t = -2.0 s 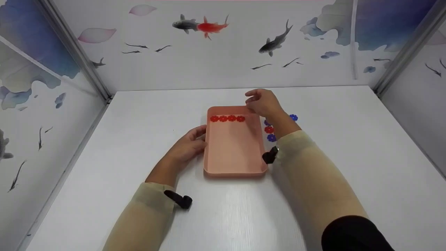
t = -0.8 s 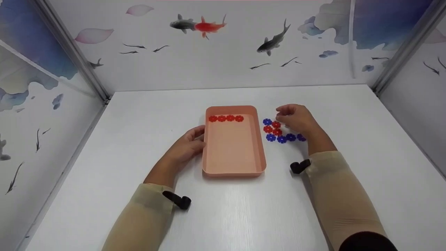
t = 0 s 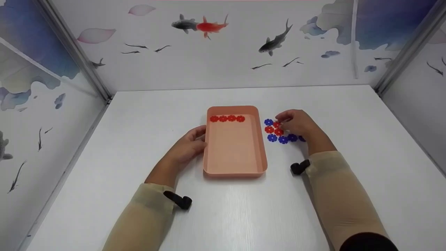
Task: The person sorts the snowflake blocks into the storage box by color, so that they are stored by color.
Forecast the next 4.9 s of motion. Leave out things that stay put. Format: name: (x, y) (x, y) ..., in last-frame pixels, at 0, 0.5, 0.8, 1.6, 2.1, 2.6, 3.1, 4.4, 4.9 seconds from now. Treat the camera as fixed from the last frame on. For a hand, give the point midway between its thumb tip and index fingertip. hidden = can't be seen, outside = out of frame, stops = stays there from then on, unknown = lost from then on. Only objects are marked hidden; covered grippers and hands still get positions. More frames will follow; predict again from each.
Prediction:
red snowflake block: (277, 125) (277, 125) (278, 123) (272, 111) (251, 110) (228, 105) (218, 111) (216, 126) (214, 126)
right hand: (280, 124) (280, 123) (280, 122) (276, 109) (257, 108) (233, 101) (222, 107) (221, 119) (219, 114)

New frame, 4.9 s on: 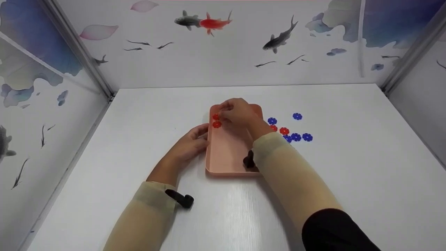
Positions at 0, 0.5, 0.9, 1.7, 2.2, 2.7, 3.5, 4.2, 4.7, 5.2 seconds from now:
right hand: (222, 113) (226, 99) (251, 102) (282, 119) (285, 128) (286, 128) (284, 129) (283, 131) (283, 131) (285, 126)

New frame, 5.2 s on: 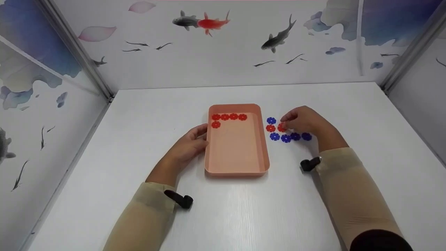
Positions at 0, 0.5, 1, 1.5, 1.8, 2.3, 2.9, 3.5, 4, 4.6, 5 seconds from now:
red snowflake block: (282, 127) (269, 112) (242, 109) (229, 109) (225, 115) (225, 123) stops
right hand: (285, 125) (274, 110) (246, 104) (232, 104) (229, 107) (229, 116) (230, 115) (237, 99) (265, 106) (272, 119) (273, 125)

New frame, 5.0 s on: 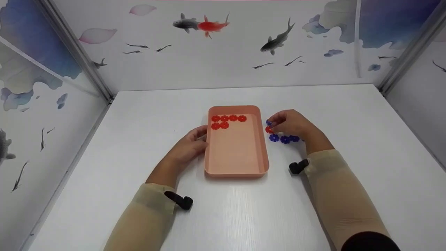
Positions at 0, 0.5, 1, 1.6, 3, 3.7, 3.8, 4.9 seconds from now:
red snowflake block: (270, 130) (268, 129) (267, 130) (269, 124) (229, 114) (233, 122) stops
right hand: (273, 127) (271, 129) (270, 132) (273, 123) (232, 111) (235, 114) (236, 115) (241, 102)

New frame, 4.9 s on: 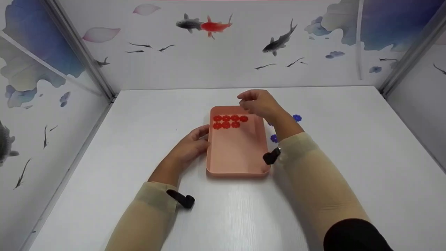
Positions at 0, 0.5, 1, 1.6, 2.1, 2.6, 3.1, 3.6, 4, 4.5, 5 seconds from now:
blue snowflake block: (297, 118) (297, 118) (297, 118) (297, 118) (295, 119) (297, 120) (296, 113) (276, 107) (249, 110) (221, 110) (217, 125)
right hand: (243, 102) (280, 106) (296, 110) (301, 117) (298, 120) (298, 122) (299, 110) (280, 105) (252, 106) (224, 105) (219, 120)

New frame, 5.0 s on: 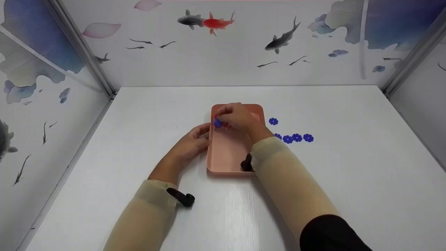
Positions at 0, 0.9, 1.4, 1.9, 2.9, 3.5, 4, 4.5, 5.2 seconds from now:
blue snowflake block: (218, 123) (218, 133) stops
blue snowflake block: (308, 138) (308, 138) (308, 138) (308, 138) (308, 138) (308, 138) (310, 135) (309, 132) (282, 122)
right hand: (220, 118) (222, 125) (219, 115) (239, 106) (302, 121) (309, 135) (309, 136) (311, 126) (287, 117)

